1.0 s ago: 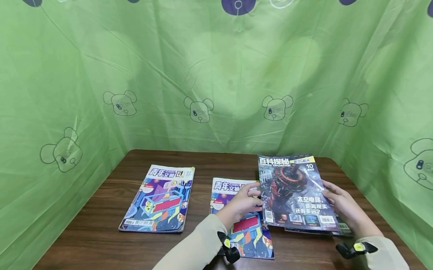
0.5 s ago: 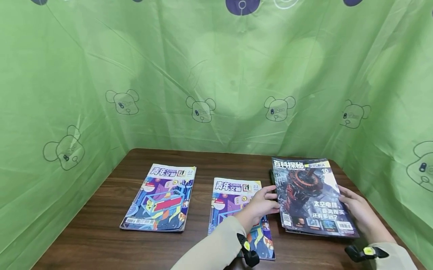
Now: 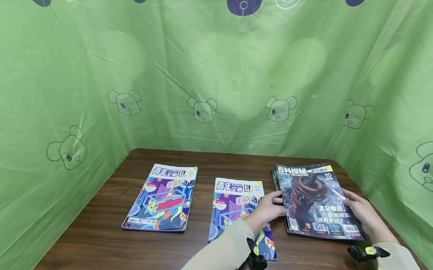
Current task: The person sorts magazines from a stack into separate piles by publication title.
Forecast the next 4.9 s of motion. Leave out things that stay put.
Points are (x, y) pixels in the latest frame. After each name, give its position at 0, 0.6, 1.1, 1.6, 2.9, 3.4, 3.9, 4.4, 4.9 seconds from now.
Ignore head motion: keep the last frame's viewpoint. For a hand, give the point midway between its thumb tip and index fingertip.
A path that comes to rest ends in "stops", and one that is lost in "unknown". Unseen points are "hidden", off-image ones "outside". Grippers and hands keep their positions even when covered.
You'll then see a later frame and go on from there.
left hand: (285, 203) (284, 204) (283, 205) (283, 205) (269, 198) (255, 200) (237, 202) (223, 202) (214, 204)
right hand: (346, 196) (343, 199) (340, 203) (341, 200) (316, 189) (294, 192) (278, 196) (271, 201) (268, 203)

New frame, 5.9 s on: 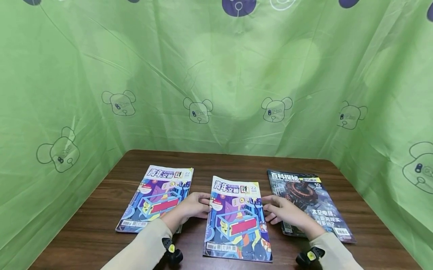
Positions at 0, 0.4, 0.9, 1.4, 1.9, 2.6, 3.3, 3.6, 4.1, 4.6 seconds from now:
colorful purple cartoon cover magazine: (237, 215) (238, 215) (237, 214) (237, 211) (237, 210) (237, 206) (228, 203) (220, 201) (203, 197) (188, 196)
left hand: (211, 206) (212, 206) (214, 207) (214, 204) (213, 203) (212, 200) (202, 199) (194, 195) (177, 191) (162, 190)
right hand: (264, 205) (264, 205) (263, 206) (264, 201) (261, 206) (262, 200) (253, 197) (245, 196) (226, 194) (211, 193)

